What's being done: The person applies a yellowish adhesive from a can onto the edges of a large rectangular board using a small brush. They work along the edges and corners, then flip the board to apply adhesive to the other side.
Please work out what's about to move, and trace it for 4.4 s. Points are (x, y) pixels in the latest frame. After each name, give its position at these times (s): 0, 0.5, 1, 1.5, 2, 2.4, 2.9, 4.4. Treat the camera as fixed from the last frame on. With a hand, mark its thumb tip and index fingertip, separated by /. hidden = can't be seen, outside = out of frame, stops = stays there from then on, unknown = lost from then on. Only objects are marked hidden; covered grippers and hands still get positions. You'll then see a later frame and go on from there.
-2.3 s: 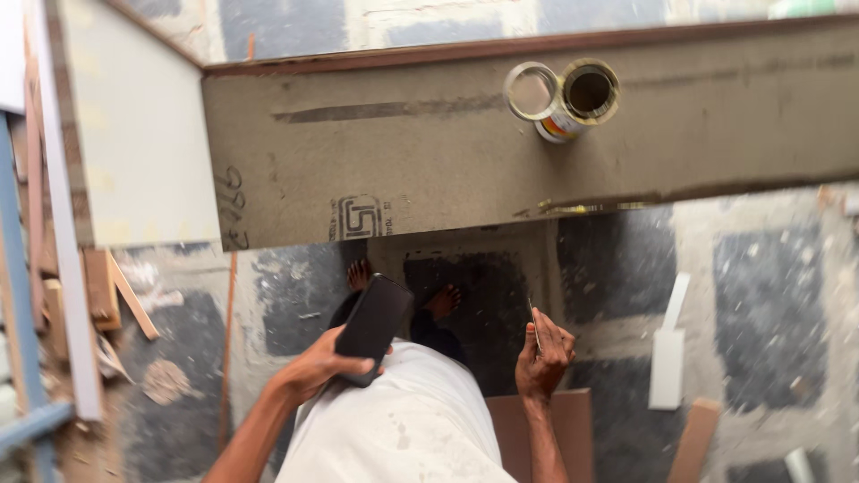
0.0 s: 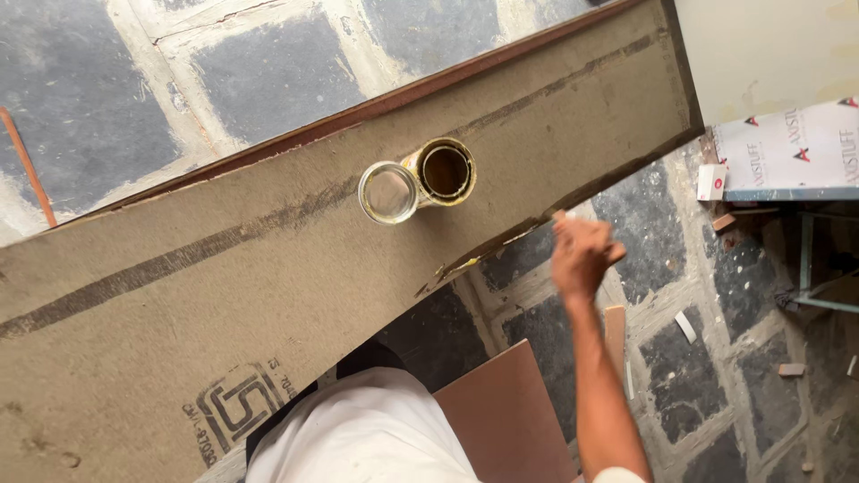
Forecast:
long grey-brown laminate sheet: (349, 228) (349, 228) (349, 228) (306, 275) (284, 300) (276, 312) (264, 325) (266, 315)
small white spreader strip: (570, 219) (568, 225) (560, 225) (359, 356) (549, 236) (436, 313) (468, 296) (500, 264)
right hand: (554, 227)/(553, 228) (552, 233)/(553, 226) (547, 227)/(546, 220) (373, 352)/(362, 337) (536, 239)/(539, 230) (426, 326)/(428, 311) (450, 302)/(459, 283) (491, 267)/(505, 273)

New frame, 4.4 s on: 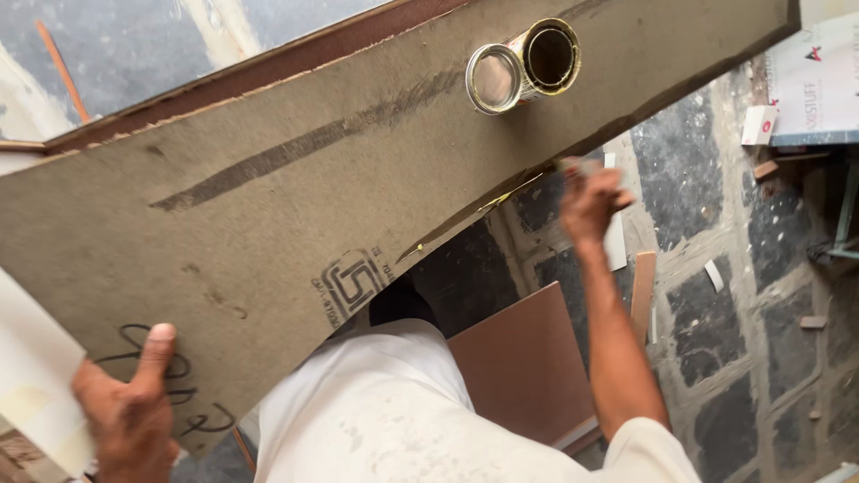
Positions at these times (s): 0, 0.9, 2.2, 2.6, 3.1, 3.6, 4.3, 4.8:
long grey-brown laminate sheet: (403, 161) (385, 170) (395, 158) (400, 155) (412, 153) (406, 151) (413, 160) (407, 159)
small white spreader strip: (580, 166) (377, 324) (509, 260) (432, 278) outside outside (279, 432) outside
left hand: (170, 330)/(97, 306) (157, 332)/(120, 303) (97, 370)/(175, 330) (110, 375)/(211, 353) (116, 372)/(210, 360) (101, 378)/(200, 361) (140, 382)/(200, 357) (130, 385)/(192, 377)
right hand: (574, 167)/(583, 178) (378, 312)/(379, 290) (480, 251)/(495, 248) (420, 282)/(425, 273) outside/(282, 446) outside (255, 435)/(265, 414) outside

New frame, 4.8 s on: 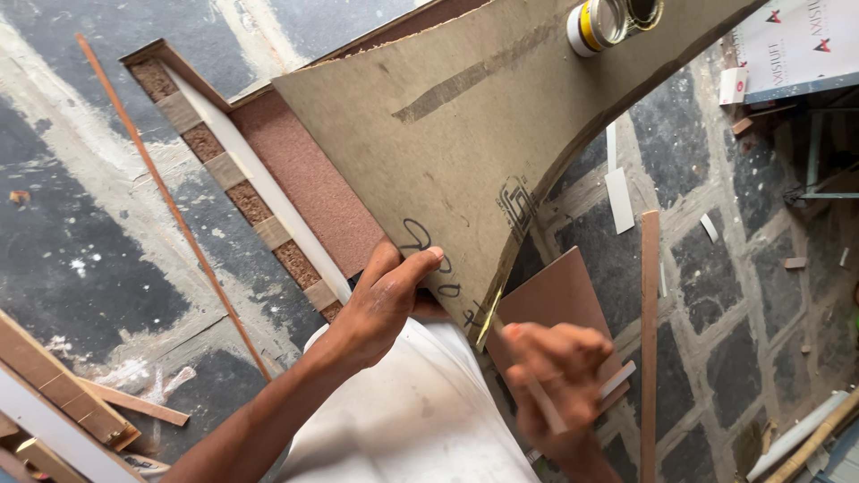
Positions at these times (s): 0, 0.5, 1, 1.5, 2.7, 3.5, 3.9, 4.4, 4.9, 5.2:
long grey-brown laminate sheet: (503, 107) (508, 109) (510, 110) (555, 83) (561, 76) (585, 65) (585, 65) (585, 61) (581, 65) (569, 63)
small white spreader strip: (533, 382) (547, 275) (598, 386) (592, 298) (397, 90) (420, 23) (423, 14) (438, 18) (416, 66) (492, 220)
left hand: (435, 249)/(446, 258) (435, 254)/(448, 253) (434, 251)/(451, 253) (388, 211)/(433, 204) (399, 194)/(456, 194) (418, 195)/(451, 173) (421, 195)/(442, 171) (416, 190)/(451, 176) (415, 193)/(439, 171) (414, 200)/(425, 165)
right hand: (515, 366)/(510, 336) (537, 269)/(525, 262) (580, 382)/(553, 365) (558, 297)/(550, 265) (364, 92)/(343, 59) (409, 30)/outside (410, 23)/(388, 5) (426, 22)/outside (411, 81)/(387, 60) (483, 213)/(459, 214)

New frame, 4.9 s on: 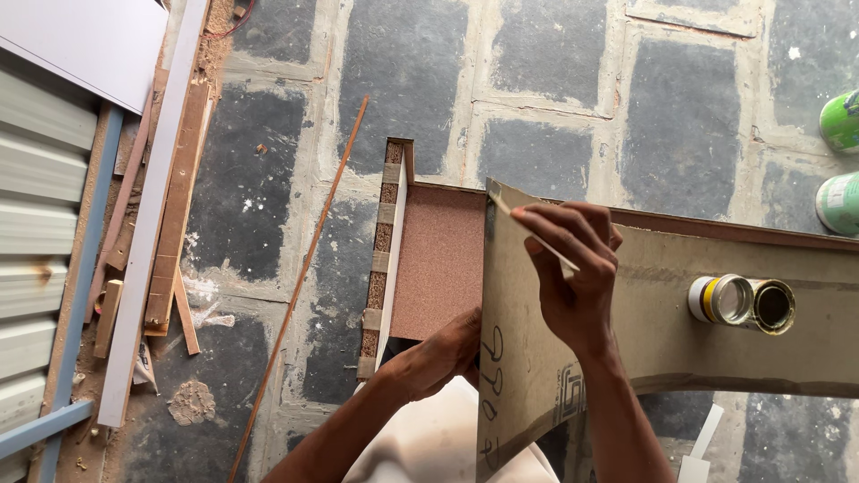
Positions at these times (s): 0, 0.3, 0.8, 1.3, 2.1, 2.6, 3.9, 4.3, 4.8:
long grey-brown laminate sheet: (658, 309) (652, 303) (663, 308) (664, 309) (647, 302) (651, 291) (643, 296) (643, 307) (635, 306)
small white spreader strip: (533, 232) (519, 360) (558, 194) (552, 203) (546, 389) (608, 359) (573, 416) (528, 267) (535, 470)
right hand: (525, 238)/(518, 219) (517, 351)/(500, 337) (558, 199)/(546, 198) (540, 202)/(532, 187) (526, 386)/(521, 363) (559, 321)/(552, 309) (537, 387)/(536, 374) (520, 268)/(505, 261) (514, 452)/(512, 429)

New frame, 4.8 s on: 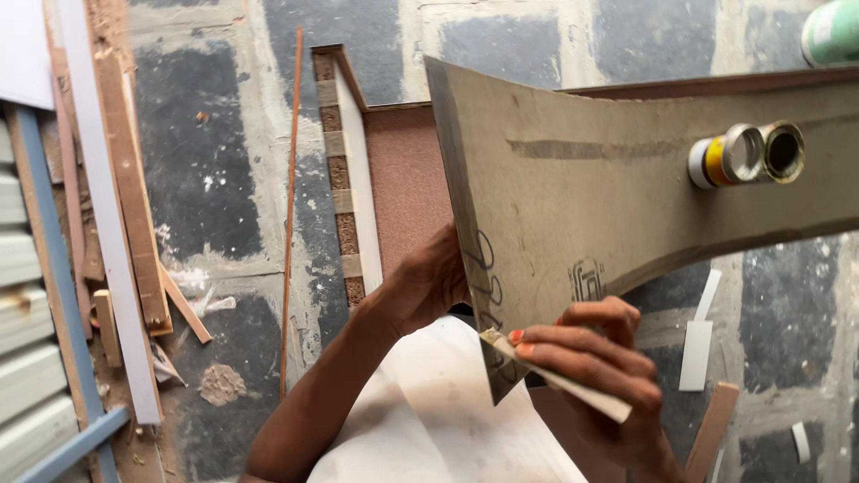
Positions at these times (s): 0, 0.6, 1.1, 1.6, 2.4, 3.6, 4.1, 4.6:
long grey-brown laminate sheet: (638, 181) (642, 185) (640, 181) (640, 173) (639, 175) (649, 171) (651, 172) (669, 192)
small white spreader strip: (557, 377) (512, 421) (560, 335) (575, 347) (577, 361) (583, 453) (587, 441) outside
left hand: (457, 227)/(495, 227) (483, 295)/(501, 205) (479, 288)/(495, 201) (475, 287)/(494, 206) (472, 290)/(486, 210) (483, 310)/(490, 195) (481, 310)/(488, 195) (473, 299)/(488, 209)
right hand: (532, 364)/(525, 342) (504, 399)/(508, 369) (546, 332)/(535, 314) (538, 348)/(528, 337) (540, 363)/(534, 350) (548, 421)/(553, 411) (552, 419)/(543, 402) (548, 440)/(555, 419)

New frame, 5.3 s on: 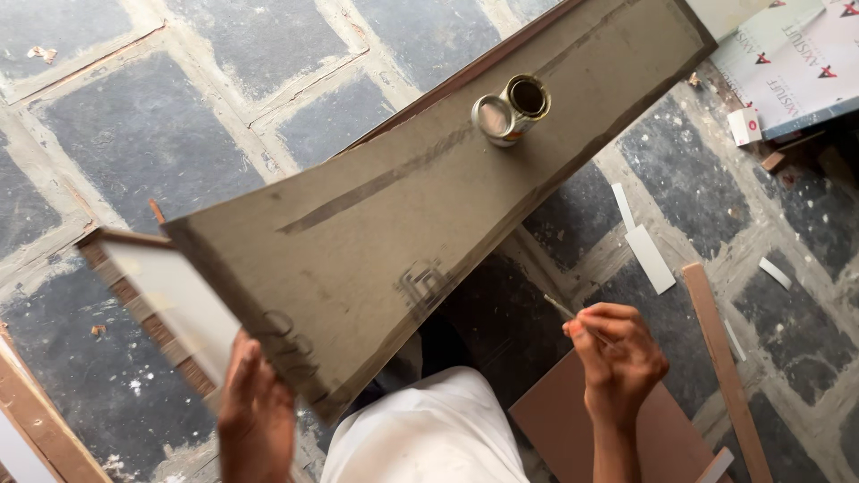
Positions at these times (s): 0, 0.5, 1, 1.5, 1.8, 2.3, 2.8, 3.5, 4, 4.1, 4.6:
long grey-brown laminate sheet: (450, 188) (453, 191) (461, 185) (466, 179) (451, 178) (442, 188) (622, 325) outside outside outside outside
small yellow and white adhesive can: (518, 106) (518, 106) (518, 106) (518, 106) (519, 105) (661, 188) outside outside outside outside outside
small white spreader strip: (569, 315) (509, 154) (563, 88) (557, 71) (557, 71) (720, 179) outside outside outside outside outside
left hand: (250, 352)/(267, 323) (231, 342)/(224, 344) (237, 333)/(232, 341) (240, 342)/(243, 344) (247, 351)/(254, 346) (258, 350)/(234, 351) unknown
right hand: (582, 321)/(581, 317) (511, 187)/(502, 156) (544, 137)/(562, 102) (563, 114)/(587, 63) (525, 118)/(550, 24) (665, 208)/(740, 142) outside outside outside outside outside

